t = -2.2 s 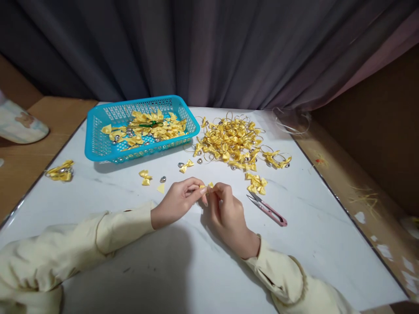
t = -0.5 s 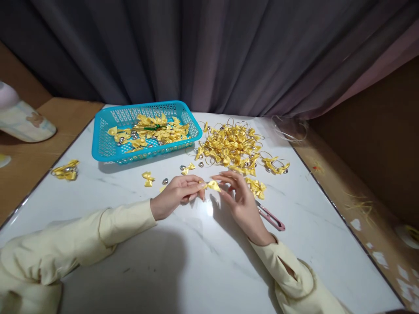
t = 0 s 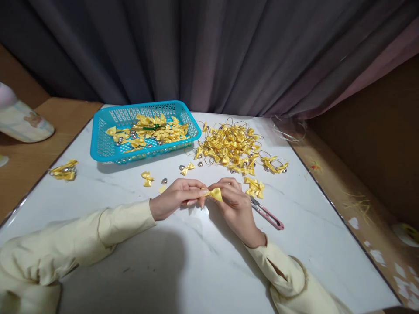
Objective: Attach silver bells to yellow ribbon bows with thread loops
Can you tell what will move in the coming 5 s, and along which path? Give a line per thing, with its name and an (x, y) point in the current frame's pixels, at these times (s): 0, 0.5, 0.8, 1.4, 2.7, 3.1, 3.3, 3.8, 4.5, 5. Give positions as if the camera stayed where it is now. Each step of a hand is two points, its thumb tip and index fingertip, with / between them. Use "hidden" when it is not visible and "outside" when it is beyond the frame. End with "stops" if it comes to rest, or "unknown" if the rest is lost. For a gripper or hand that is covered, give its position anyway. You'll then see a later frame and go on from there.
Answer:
right hand: (212, 192)/(208, 199) (222, 184)/(217, 187) (225, 184)/(220, 185) (220, 178)/(218, 177) (224, 177)/(230, 164) (222, 181)/(219, 175) (221, 182)/(218, 175) (224, 182)/(223, 173) (227, 180)/(226, 172) (231, 179)/(231, 170)

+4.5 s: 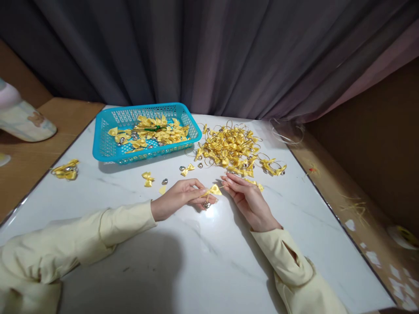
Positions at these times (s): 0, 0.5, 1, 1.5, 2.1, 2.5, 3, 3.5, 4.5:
right hand: (227, 181)/(226, 173) (231, 180)/(230, 171) (238, 177)/(239, 169) (232, 177)/(230, 172) (208, 197)/(209, 196) (210, 197)/(208, 196) (212, 196)/(213, 193) (236, 175)/(237, 171) (223, 187)/(219, 191)

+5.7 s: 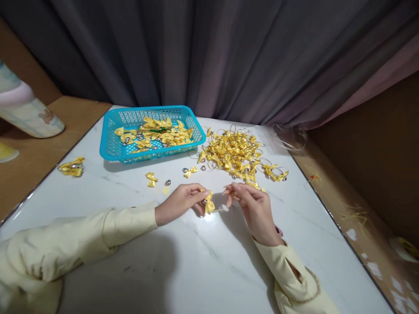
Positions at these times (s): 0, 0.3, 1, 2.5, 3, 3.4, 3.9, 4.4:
yellow ribbon bow with silver bell: (209, 203) (209, 201) (209, 205) (211, 213) (211, 214) (211, 218) stops
thin gold thread: (219, 195) (226, 200) (215, 202) (213, 193) (220, 202) (220, 206) (220, 206) (216, 195)
left hand: (214, 192)/(209, 201) (213, 191)/(208, 199) (215, 198)/(210, 203) (214, 203)/(208, 206) (215, 204)/(207, 208) (216, 208)/(206, 212) (215, 208)/(206, 212) (211, 210)/(209, 213)
right hand: (234, 185)/(227, 189) (248, 178)/(241, 182) (211, 207)/(213, 213) (215, 194)/(214, 195) (227, 185)/(224, 174) (225, 186)/(227, 175) (229, 184)/(228, 179) (236, 183)/(235, 178)

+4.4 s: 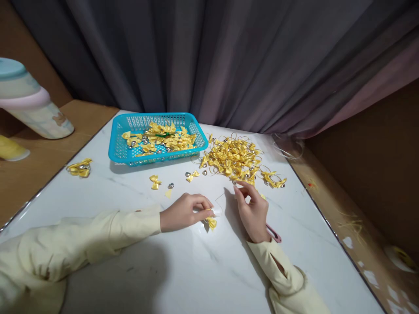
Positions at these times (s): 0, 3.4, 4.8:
thin gold thread: (218, 199) hidden (230, 216)
gold thread bundle with green tie: (164, 135) (216, 131) (232, 175)
left hand: (213, 213)/(211, 216) (213, 141)/(215, 126) (234, 180)/(235, 178)
right hand: (237, 187)/(235, 183) (324, 174)/(329, 146) (279, 167)/(263, 176)

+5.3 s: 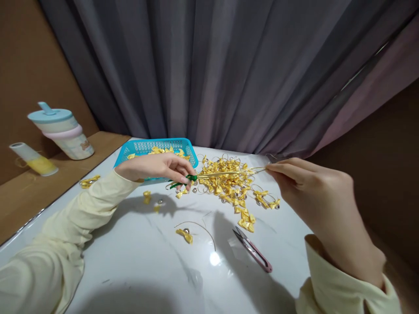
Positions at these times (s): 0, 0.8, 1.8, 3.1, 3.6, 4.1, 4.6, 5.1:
yellow ribbon bow with silver bell: (185, 235) (185, 235) (185, 235) (185, 235) (185, 233) (184, 235) (177, 217) (194, 197)
thin gold thread: (201, 227) (201, 227) (201, 227) (201, 227) (201, 227) (205, 217) (194, 202) (210, 208)
gold thread bundle with green tie: (191, 179) (185, 186) (190, 197) (143, 163) stops
thin gold thread: (244, 171) (191, 224) stops
left hand: (191, 182)/(194, 180) (183, 189)/(187, 189) (189, 200)/(194, 204) (144, 147)/(142, 148) (178, 230)/(172, 230) (182, 233)/(176, 240) (183, 211)/(179, 215) (200, 187)/(196, 193)
right hand: (277, 169)/(264, 173) (209, 193)/(205, 183) (207, 212)/(206, 195) (233, 208)/(228, 213) (220, 258)/(221, 262) (224, 223)/(220, 227) (230, 211)/(222, 205) (220, 202)/(226, 205)

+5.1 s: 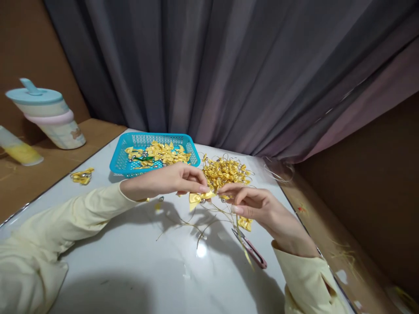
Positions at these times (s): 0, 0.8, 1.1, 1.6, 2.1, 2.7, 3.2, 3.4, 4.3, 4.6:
yellow ribbon bow with silver bell: (200, 198) (200, 197) (209, 198) (205, 207) (215, 198) (214, 203) (210, 212) (208, 213) (199, 231) (199, 232)
thin gold thread: (233, 218) (233, 221) (241, 223) (235, 227) (241, 223) (243, 227) (239, 220) (221, 207) (209, 188) (211, 194)
left hand: (212, 191)/(205, 196) (212, 189)/(215, 196) (209, 200)/(217, 195) (204, 208)/(218, 200) (211, 202)/(206, 211) (215, 203)/(210, 208) (213, 209)/(204, 215) (212, 209)/(205, 215) (214, 200)/(210, 203) (208, 186)/(204, 200)
right hand: (232, 207)/(237, 210) (218, 206)/(224, 210) (221, 210)/(226, 213) (214, 210)/(216, 219) (222, 202)/(227, 214) (221, 206)/(223, 213) (219, 209)/(222, 217) (224, 200)/(225, 202) (216, 192)/(211, 186) (214, 193)/(211, 186)

